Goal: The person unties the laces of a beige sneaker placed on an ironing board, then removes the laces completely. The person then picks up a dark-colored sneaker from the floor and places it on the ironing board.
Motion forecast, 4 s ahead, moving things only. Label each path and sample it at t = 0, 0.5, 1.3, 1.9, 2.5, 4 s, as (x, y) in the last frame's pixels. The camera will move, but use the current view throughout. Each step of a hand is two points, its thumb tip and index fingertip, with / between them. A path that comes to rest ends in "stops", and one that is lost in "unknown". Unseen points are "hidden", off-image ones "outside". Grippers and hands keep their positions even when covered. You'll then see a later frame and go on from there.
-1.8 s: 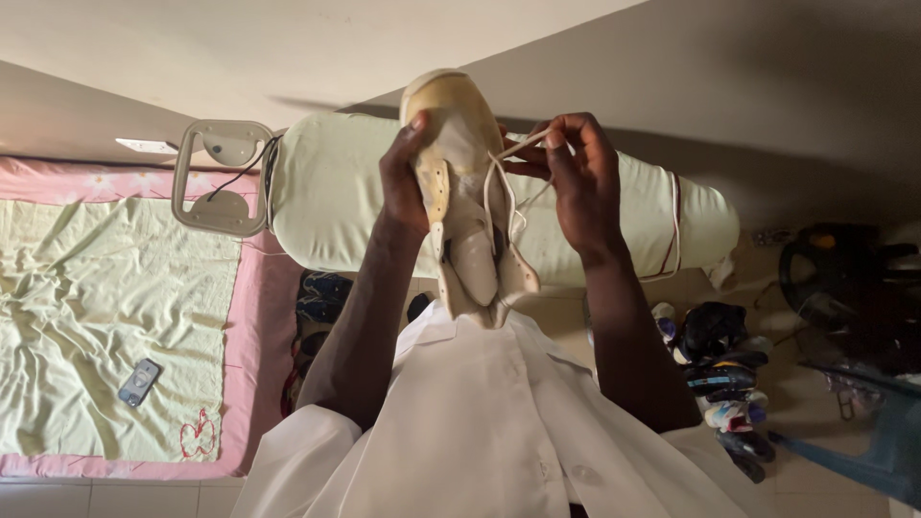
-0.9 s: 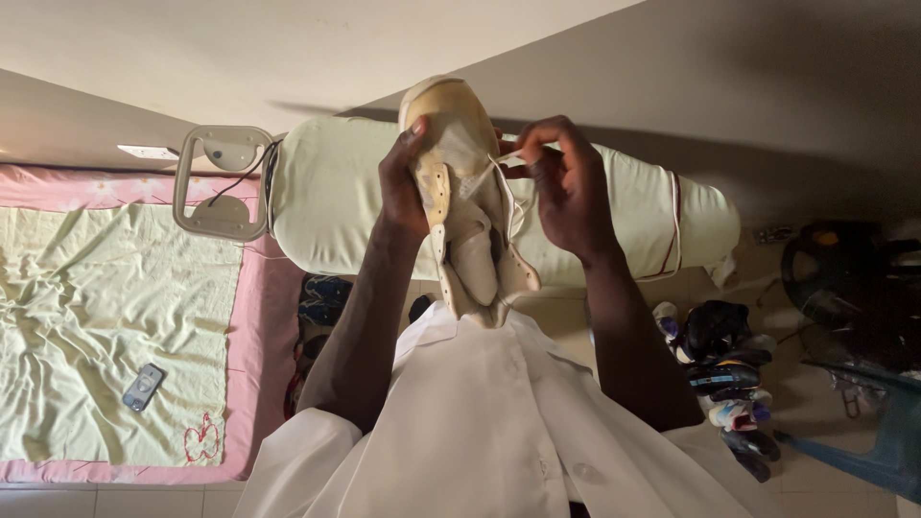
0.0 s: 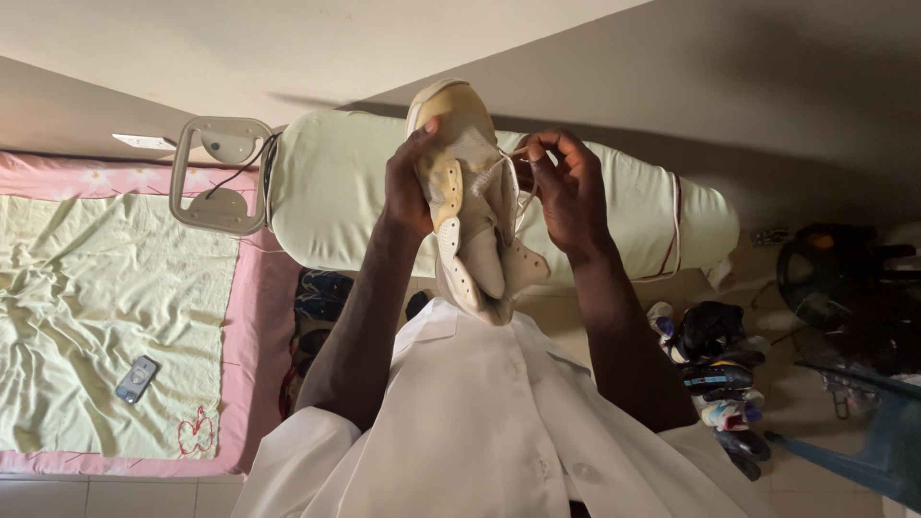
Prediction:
beige sneaker: (469, 199) (477, 195) (333, 204) (350, 216) (389, 192) (388, 232)
white shoelace: (517, 170) (526, 154) (419, 220) (419, 220) (419, 220) (614, 216)
left hand: (429, 124)/(460, 114) (456, 129)/(465, 123) (246, 175)/(284, 146) (263, 187)/(322, 160) (395, 211)/(352, 174) (472, 250)/(476, 243)
right hand: (534, 147)/(523, 148) (544, 142)/(540, 142) outside/(621, 502) (442, 393)/(456, 384) (430, 227)/(437, 234) (591, 238)/(595, 233)

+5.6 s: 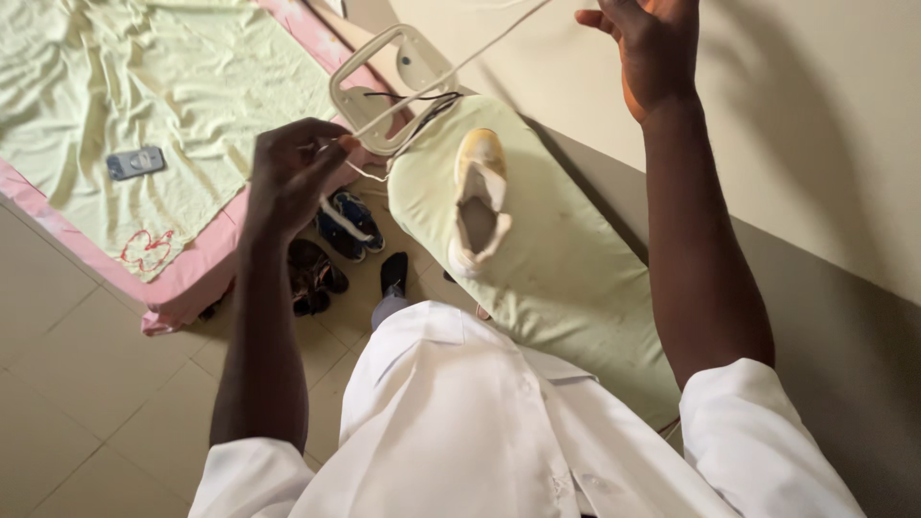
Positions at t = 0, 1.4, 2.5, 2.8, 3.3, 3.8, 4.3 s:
beige sneaker: (478, 201) outside (619, 88) (686, 21) (645, 280) stops
left hand: (353, 145)/(355, 145) (450, 68)/(449, 62) (529, 149)/(530, 137) (506, 148)/(505, 140) (538, 193)/(533, 193) (570, 173)/(553, 180) (567, 172)/(558, 174)

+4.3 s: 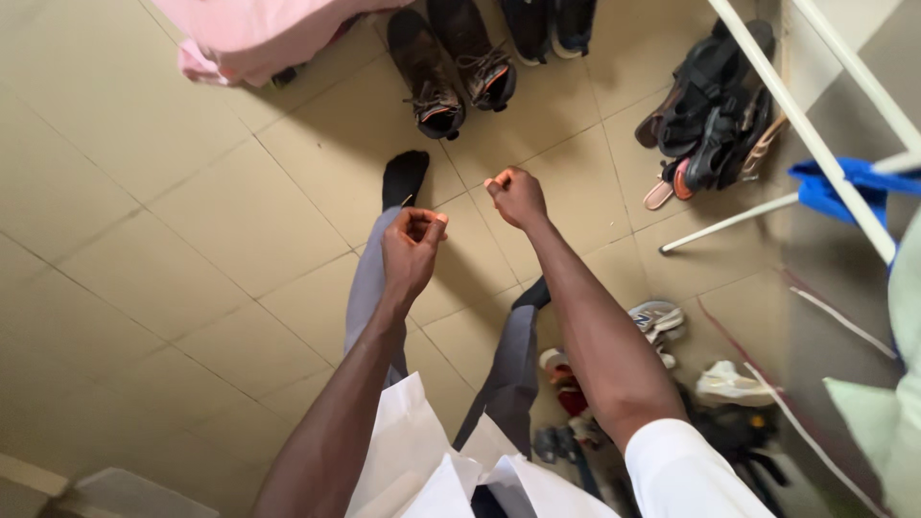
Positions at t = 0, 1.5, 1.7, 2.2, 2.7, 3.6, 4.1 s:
dark brown high-top sneaker: (472, 50) (501, 273) (503, 269) (522, 235) (497, 187) (496, 188) (494, 180)
dark brown shoelace: (486, 68) (514, 249) (523, 246) (534, 217) (507, 176) stops
left hand: (443, 216)/(436, 220) (412, 243)/(414, 218) (429, 262)/(418, 239) (469, 272)/(431, 226) (459, 231)/(427, 177) stops
right hand: (488, 184)/(497, 190) (562, 303)/(583, 299) (566, 294)/(591, 292) (575, 251)/(595, 208) (547, 204)/(568, 162) (552, 208)/(572, 163) (640, 203)/(737, 120)

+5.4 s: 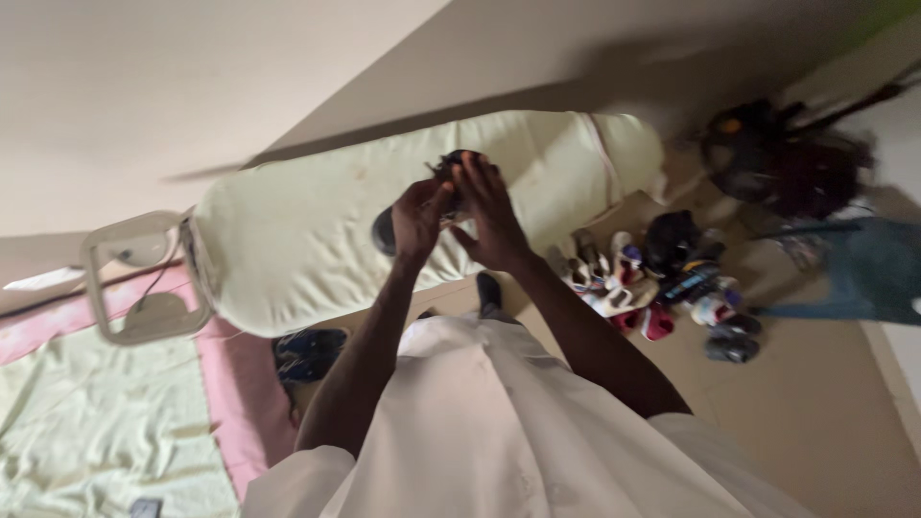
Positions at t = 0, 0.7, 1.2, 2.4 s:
dark brown high-top sneaker: (432, 201) (435, 198) (446, 194) (446, 190)
dark brown shoelace: (440, 176) (437, 186) (446, 197) (437, 194)
left hand: (447, 192)/(436, 184) (438, 199)/(440, 196) (434, 217)/(438, 224) (392, 251)/(392, 259)
right hand: (450, 225)/(463, 164) (448, 228)/(460, 164) (458, 222)/(471, 160) (469, 209)/(479, 145)

